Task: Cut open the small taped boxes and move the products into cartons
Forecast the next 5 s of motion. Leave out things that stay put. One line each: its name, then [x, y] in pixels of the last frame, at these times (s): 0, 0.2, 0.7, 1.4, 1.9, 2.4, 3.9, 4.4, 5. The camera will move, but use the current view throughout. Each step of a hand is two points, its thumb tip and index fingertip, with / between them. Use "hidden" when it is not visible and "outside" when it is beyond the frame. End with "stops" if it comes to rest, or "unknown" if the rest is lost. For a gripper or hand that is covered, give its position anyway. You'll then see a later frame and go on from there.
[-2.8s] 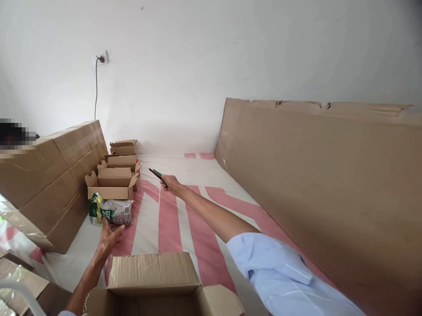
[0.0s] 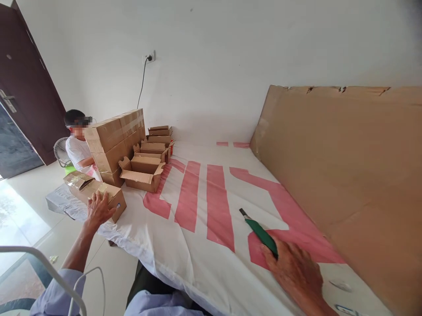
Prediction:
green utility knife: [260, 233] [261, 233] [262, 231] [201, 201] [207, 202] [206, 201] [184, 197] stops
small taped cardboard box: [104, 200] [116, 204] [168, 217] [173, 220] [176, 219] stops
left hand: [116, 206]/[108, 193] [134, 213]/[127, 198] [138, 208]/[140, 202] [143, 213]/[144, 208] [150, 211]/[149, 207] [153, 213]/[157, 202] [156, 206]/[156, 204] [158, 207]/[160, 202] [154, 209]/[160, 202]
right hand: [265, 242]/[267, 240] [265, 243]/[267, 241] [270, 242]/[269, 242] [205, 214]/[205, 218] [208, 211]/[206, 210] [209, 207]/[208, 209] [191, 196]/[200, 204] stops

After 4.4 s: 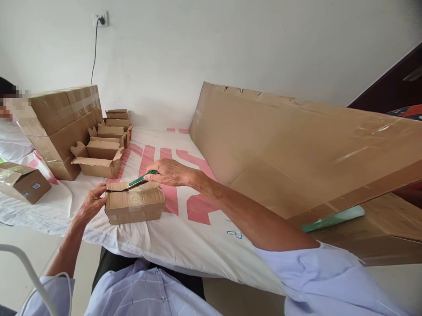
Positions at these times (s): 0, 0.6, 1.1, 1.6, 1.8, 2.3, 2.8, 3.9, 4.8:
green utility knife: [140, 180] [138, 181] [151, 180] [164, 180] [170, 172] [149, 179] [144, 177] [166, 178] [184, 200]
left hand: [117, 196]/[119, 190] [113, 199]/[119, 191] [112, 199]/[119, 192] [113, 200]/[119, 191] [114, 201]/[120, 190] [117, 202]/[123, 189] [119, 201]/[124, 188] [115, 203]/[123, 190] [123, 212]/[116, 175]
right hand: [144, 178]/[151, 185] [145, 179]/[151, 185] [155, 180]/[156, 185] [171, 178]/[174, 187] [176, 172]/[177, 179] [157, 177]/[157, 184] [152, 175]/[152, 181] [168, 177]/[170, 183] [188, 198]/[185, 196]

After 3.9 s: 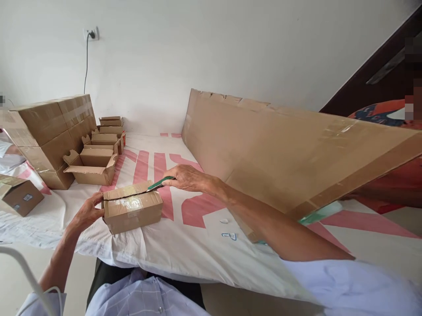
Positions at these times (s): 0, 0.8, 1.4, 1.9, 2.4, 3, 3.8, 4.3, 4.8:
green utility knife: [158, 183] [179, 204] [189, 217] stops
small taped cardboard box: [133, 208] [135, 205] [136, 204] [136, 205] [130, 204] [130, 204] [130, 204] [133, 209] [136, 216]
left hand: [109, 211]/[117, 198] [117, 220]/[110, 182] [117, 219]/[111, 184] [117, 219]/[111, 184] [112, 215]/[111, 185] [112, 220]/[108, 184] [113, 222]/[109, 185] [117, 228]/[112, 189] [115, 225]/[116, 189]
right hand: [160, 182]/[162, 188] [182, 203]/[179, 200] unknown

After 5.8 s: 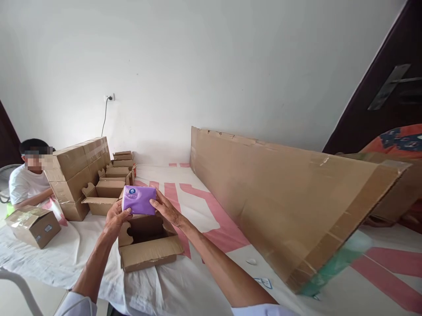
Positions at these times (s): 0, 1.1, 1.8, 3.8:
purple tissue pack: [140, 200] [139, 201] [139, 200] [92, 208]
left hand: [131, 207]/[130, 200] [133, 209]/[130, 203] [132, 208]/[130, 203] [88, 215]/[88, 201]

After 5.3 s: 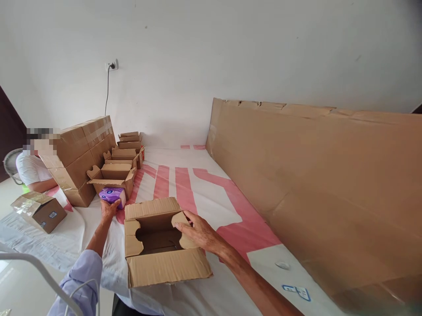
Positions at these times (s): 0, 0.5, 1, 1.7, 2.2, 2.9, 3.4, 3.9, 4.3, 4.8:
small taped cardboard box: [162, 241] [161, 241] [153, 238] [104, 203] [101, 207] [101, 204] [96, 208] stops
small taped cardboard box: [40, 212] [40, 212] [40, 212] [40, 212] [40, 212] [40, 212] [40, 212] [67, 227] [123, 251] [132, 250]
right hand: [176, 224]/[180, 224] [177, 221]/[178, 223] [172, 222]/[174, 225] [146, 213]/[147, 209] [182, 235]/[180, 233] [181, 237]/[180, 239] [182, 237]/[179, 240] [182, 235]/[178, 237] [183, 235]/[180, 235] [168, 252]/[160, 235]

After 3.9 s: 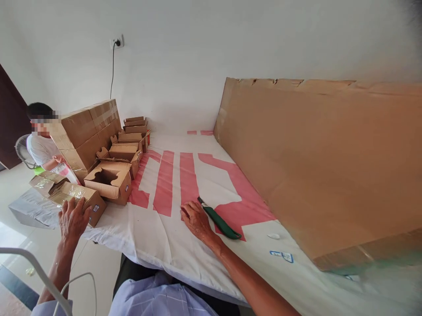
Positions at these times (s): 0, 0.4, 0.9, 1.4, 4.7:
small taped cardboard box: [79, 203] [130, 219] [138, 219] [157, 219] [161, 214]
left hand: [89, 206]/[85, 199] [137, 227]/[135, 211] [112, 215]/[113, 210] [127, 216]/[127, 209] [142, 209]/[143, 203]
right hand: [183, 210]/[179, 212] [184, 210]/[181, 210] [170, 219]/[163, 208] [185, 216]/[179, 209] unknown

